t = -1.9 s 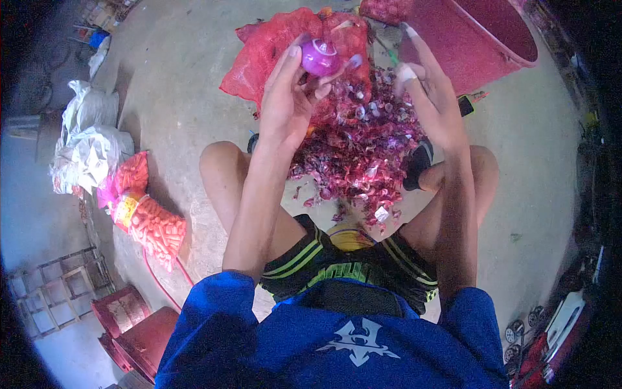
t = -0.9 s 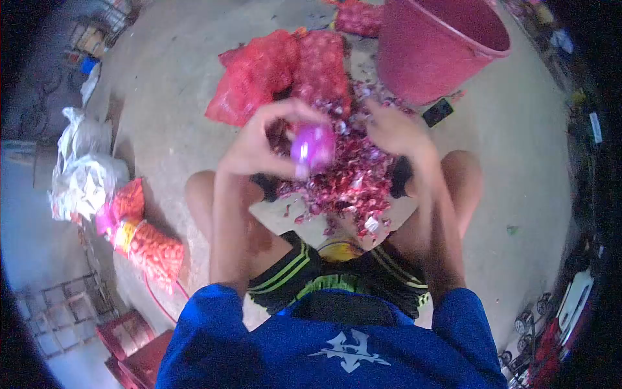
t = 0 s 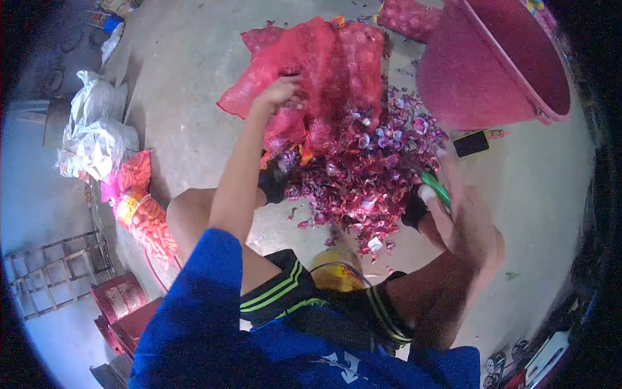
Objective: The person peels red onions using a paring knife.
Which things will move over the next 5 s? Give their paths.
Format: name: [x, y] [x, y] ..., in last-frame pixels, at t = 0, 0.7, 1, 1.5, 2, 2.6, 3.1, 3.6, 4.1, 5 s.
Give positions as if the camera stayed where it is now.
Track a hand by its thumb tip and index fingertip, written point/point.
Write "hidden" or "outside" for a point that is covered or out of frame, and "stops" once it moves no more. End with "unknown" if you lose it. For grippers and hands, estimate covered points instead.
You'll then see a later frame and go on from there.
green-handled paring knife: [429, 180] [425, 120] [435, 158] [402, 176] [348, 183] [350, 176] [346, 180] [347, 177] [342, 189] [385, 140]
red onion: hidden hidden hidden [278, 118] [318, 142] [318, 141] [315, 140] [310, 148] [310, 146] [305, 164]
left hand: [300, 86]/[304, 84] [309, 55]/[306, 58] [302, 56]/[301, 60] [249, 106]/[281, 107] [295, 148]/[312, 108] [326, 166]/[313, 104] [318, 167]/[317, 114] [316, 176]/[316, 121] [316, 176]/[313, 116] [293, 195]/[318, 129]
right hand: [428, 192]/[442, 154] [419, 124]/[440, 105] [435, 167]/[449, 132] [404, 195]/[414, 151] [367, 205]/[384, 142] [364, 201]/[378, 139] [362, 196]/[385, 140] [361, 193]/[378, 135] [356, 207]/[369, 149] [393, 165]/[404, 112]

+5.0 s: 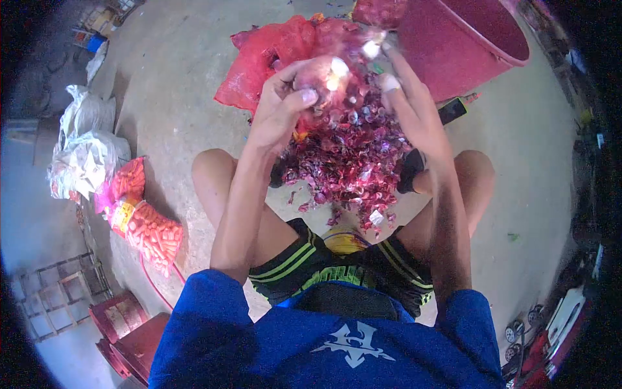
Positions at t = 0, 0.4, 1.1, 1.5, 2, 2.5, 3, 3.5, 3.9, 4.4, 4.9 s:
green-handled paring knife: [376, 67] [378, 76] [342, 93] [364, 76] [349, 96] [348, 91] [349, 81] [341, 77] [386, 62] [346, 74] [370, 60]
red onion: [322, 81] [304, 71] [316, 75] [314, 74] [315, 72] [319, 78] [320, 76] [320, 80] [297, 78] [317, 72] [318, 62]
left hand: [319, 92]/[326, 64] [304, 88]/[303, 52] [322, 97]/[315, 58] [320, 98]/[311, 55] [321, 93]/[313, 52] [323, 92]/[317, 57] [324, 85]/[311, 57] [319, 86]/[316, 60] [270, 76]/[297, 57] [322, 103]/[304, 49] [293, 75]/[306, 43]
right hand: [386, 82]/[386, 48] [383, 96]/[376, 63] [356, 105]/[352, 56] [375, 91]/[376, 46] [362, 109]/[358, 60] [360, 108]/[350, 61] [362, 100]/[347, 55] [358, 96]/[340, 62] [403, 79]/[392, 46] [354, 91]/[346, 54] [376, 71]/[366, 45]

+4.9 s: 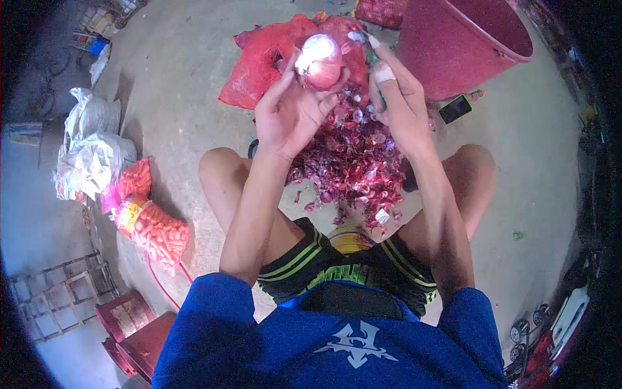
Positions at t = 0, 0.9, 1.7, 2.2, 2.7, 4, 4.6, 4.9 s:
green-handled paring knife: [372, 58] [395, 57] [410, 51] [415, 51] [373, 71] [355, 77] [340, 91] [340, 88]
red onion: [320, 62] [311, 62] [347, 75] [337, 76] [296, 69] [319, 79] [318, 85] [321, 87]
left hand: [294, 76]/[307, 43] [319, 79]/[298, 48] [341, 92]/[321, 60] [343, 92]/[332, 57] [292, 81]/[282, 51] [302, 73]/[316, 66] [306, 79]/[318, 69] [311, 72]/[324, 70]
right hand: [378, 70]/[367, 44] [403, 62]/[388, 46] [376, 68]/[393, 35] [389, 60]/[399, 47] [379, 99]/[373, 63] [359, 87]/[349, 56] [356, 107]/[339, 65] [365, 104]/[342, 72]

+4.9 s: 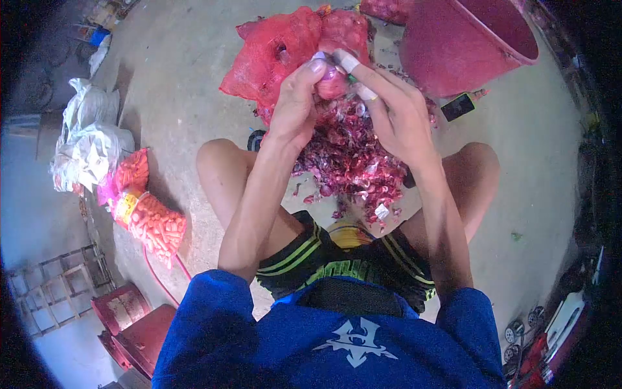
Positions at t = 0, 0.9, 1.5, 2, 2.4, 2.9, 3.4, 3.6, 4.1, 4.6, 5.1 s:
green-handled paring knife: [349, 78] [377, 66] [371, 66] [413, 53] [446, 49] [410, 62] [362, 94] [356, 95] [378, 85] [338, 90] [338, 96]
red onion: [328, 77] [346, 88] [338, 69] [352, 74] [365, 86] [340, 70] [323, 69] [323, 70] [298, 69] [303, 73] [302, 75]
left hand: [319, 60]/[331, 59] [355, 119]/[345, 56] [356, 98]/[326, 38] [355, 99]/[344, 48] [371, 112]/[366, 61] [333, 95]/[332, 44] [346, 97]/[312, 41] [344, 97]/[310, 45] [328, 87]/[276, 45] [339, 90]/[283, 53] [323, 86]/[284, 54]
right hand: [373, 95]/[352, 61] [386, 75]/[374, 50] [376, 83]/[366, 52] [388, 71]/[410, 29] [411, 58]/[425, 37] [394, 75]/[399, 54] [377, 112]/[376, 64] [372, 115]/[370, 65] [389, 96]/[385, 65] [351, 110]/[340, 63] [352, 112]/[340, 69]

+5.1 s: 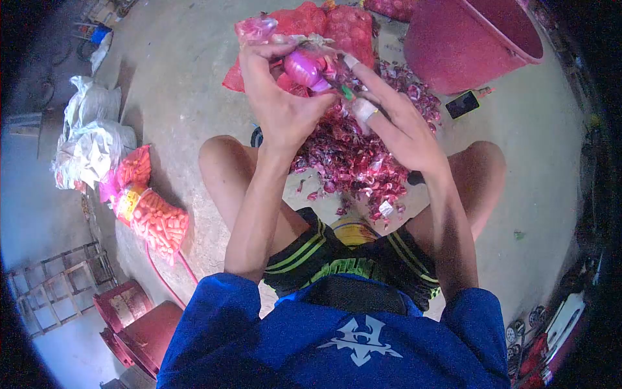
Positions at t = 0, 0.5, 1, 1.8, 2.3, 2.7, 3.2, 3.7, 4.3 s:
green-handled paring knife: [346, 91] [367, 93] [378, 78] [458, 63] [421, 67] [423, 75] [356, 69] [340, 53] [337, 55]
red onion: [309, 69] [321, 73] [326, 65] [364, 70] [366, 67] [347, 62] [236, 42] [266, 37] [300, 42]
left hand: [330, 81]/[291, 47] [342, 86]/[305, 48] [355, 88]/[312, 43] [377, 95]/[351, 44] [371, 83]/[353, 51] [339, 67]/[344, 50] [228, 53]/[225, 39] [249, 41]/[267, 29] [318, 59]/[287, 28]
right hand: [360, 108]/[349, 64] [384, 107]/[368, 67] [391, 99]/[371, 64] [422, 61]/[436, 38] [381, 74]/[394, 44] [402, 57]/[408, 48] [338, 76]/[356, 57] [333, 66]/[339, 55] [353, 69]/[337, 54]

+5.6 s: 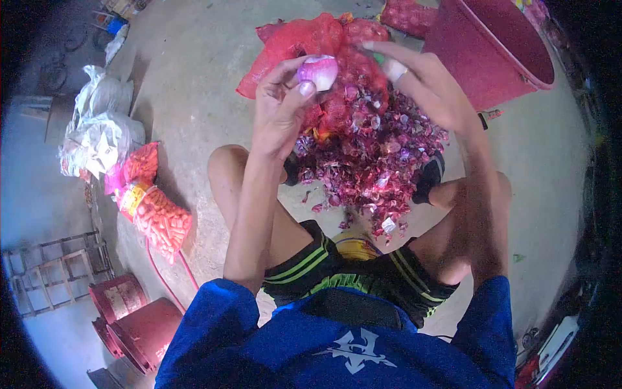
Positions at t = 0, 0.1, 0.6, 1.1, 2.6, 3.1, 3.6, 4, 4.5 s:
green-handled paring knife: [377, 57] [364, 73] [359, 65] [378, 61] [332, 67] [400, 101] [431, 93] [456, 87] [454, 68]
red onion: [318, 73] [318, 71] [324, 75] [328, 72] [311, 59] [356, 102] hidden hidden hidden
split-off red onion half: hidden hidden hidden hidden hidden hidden hidden [353, 90] [350, 61]
left hand: [311, 82]/[311, 58] [306, 80]/[310, 58] [301, 75]/[323, 66] [342, 96]/[323, 53] [322, 76]/[294, 46] [355, 123]/[351, 83] unknown
right hand: [389, 68]/[373, 52] [374, 83]/[350, 52] [371, 79]/[346, 49] [395, 76]/[375, 33] [346, 82]/[326, 41] [401, 106]/[399, 88] unknown

